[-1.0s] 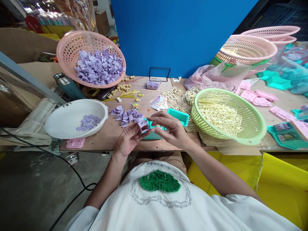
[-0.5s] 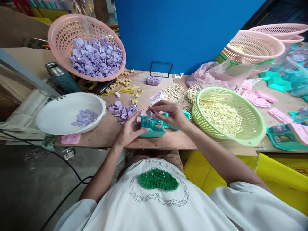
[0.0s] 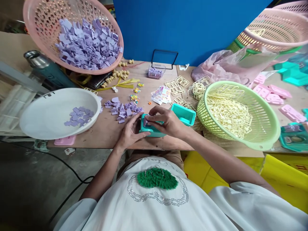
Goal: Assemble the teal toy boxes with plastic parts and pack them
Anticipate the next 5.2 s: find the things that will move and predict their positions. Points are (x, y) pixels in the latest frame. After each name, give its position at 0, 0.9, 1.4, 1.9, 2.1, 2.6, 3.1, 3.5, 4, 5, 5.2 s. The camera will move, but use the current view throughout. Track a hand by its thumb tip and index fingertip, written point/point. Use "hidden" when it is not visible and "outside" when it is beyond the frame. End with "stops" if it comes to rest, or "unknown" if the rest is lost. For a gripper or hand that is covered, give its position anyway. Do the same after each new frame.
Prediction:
right hand: (148, 123)/(143, 120) (153, 122)/(147, 124) (153, 119)/(150, 126) unknown

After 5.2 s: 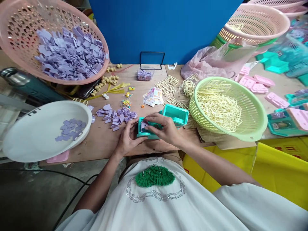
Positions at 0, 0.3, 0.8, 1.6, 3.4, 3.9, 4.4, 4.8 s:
small purple plastic part: (144, 126) (145, 126) (145, 126) (148, 135) (148, 130) (146, 128) (146, 128) (144, 128)
left hand: (147, 137)/(139, 120) (148, 138)/(139, 121) (149, 138)/(139, 121) (151, 145)/(139, 123) unknown
right hand: (145, 126)/(141, 121) (145, 129)/(143, 120) (145, 127)/(142, 121) (148, 141)/(144, 130) (151, 133)/(145, 129) (147, 129)/(142, 126) (147, 135)/(141, 133) (146, 136)/(139, 139)

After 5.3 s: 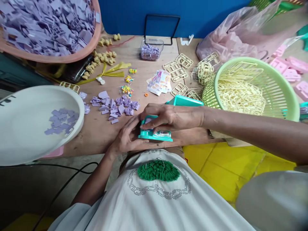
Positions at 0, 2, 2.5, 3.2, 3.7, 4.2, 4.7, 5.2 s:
teal toy box: (156, 130) (160, 135) (158, 128) (161, 132) (160, 133) (157, 131) (156, 134) (156, 136)
small purple plastic part: (149, 122) (153, 135) (164, 123) (172, 118) (162, 126) (151, 127) (148, 126) hidden
left hand: (147, 140)/(144, 116) (157, 146)/(146, 118) (157, 134)/(148, 113) (160, 128)/(158, 122) (153, 139)/(149, 117) (153, 142)/(147, 115) (148, 145)/(147, 115) (146, 146)/(147, 118)
right hand: (152, 132)/(142, 132) (161, 135)/(170, 110) (158, 127)/(159, 121) (174, 127)/(169, 108) (163, 131)/(159, 118) (155, 131)/(150, 125) (155, 135)/(144, 131) (153, 138)/(144, 133)

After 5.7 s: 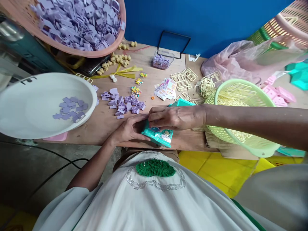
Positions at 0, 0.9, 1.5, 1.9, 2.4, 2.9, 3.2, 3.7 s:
small purple plastic part: hidden (152, 127) (157, 125) (158, 125) (157, 123) (158, 126) (160, 128) (156, 132)
left hand: (150, 143)/(152, 117) (149, 142)/(151, 116) (151, 141)/(151, 114) (152, 140)/(150, 113) (157, 138)/(152, 116) (159, 140)/(150, 116) (158, 140)/(151, 116) (159, 148)/(150, 121)
right hand: (156, 130)/(151, 133) (157, 126)/(145, 120) (156, 132)/(152, 120) (159, 133)/(155, 118) (161, 139)/(154, 126) (157, 125)/(152, 116) (158, 132)/(153, 125) (167, 132)/(164, 119)

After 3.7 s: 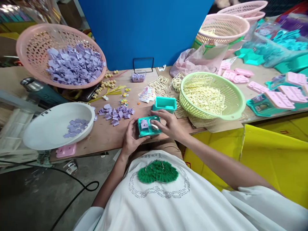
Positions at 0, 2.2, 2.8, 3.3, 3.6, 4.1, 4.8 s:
small purple plastic part: (144, 124) (157, 137) (145, 131) (143, 132) (143, 131) (142, 132) (140, 131)
left hand: (150, 136)/(138, 119) (152, 140)/(155, 134) (142, 130)/(143, 129) (139, 130)/(141, 130) (140, 130)/(142, 130) (138, 130)/(141, 130) (138, 131)/(138, 131)
right hand: (149, 121)/(147, 113) (157, 147)/(164, 120) (146, 136)/(144, 128) (145, 135)/(142, 128) (145, 135)/(142, 128) (144, 136)/(141, 128) (142, 135)/(139, 128)

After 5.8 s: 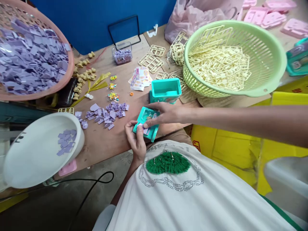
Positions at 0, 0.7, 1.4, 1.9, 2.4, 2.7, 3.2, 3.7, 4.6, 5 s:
small purple plastic part: (143, 128) (142, 126) (142, 126) (145, 107) (141, 118) (138, 120) (134, 121) hidden hidden hidden
left hand: (139, 125)/(137, 123) (142, 127)/(138, 120) (133, 115)/(138, 115) (133, 114)/(139, 115) (152, 133)/(133, 112) (151, 133)/(134, 112) (147, 136)/(136, 110) (147, 137)/(140, 115) (147, 137)/(140, 115) (148, 137)/(141, 117)

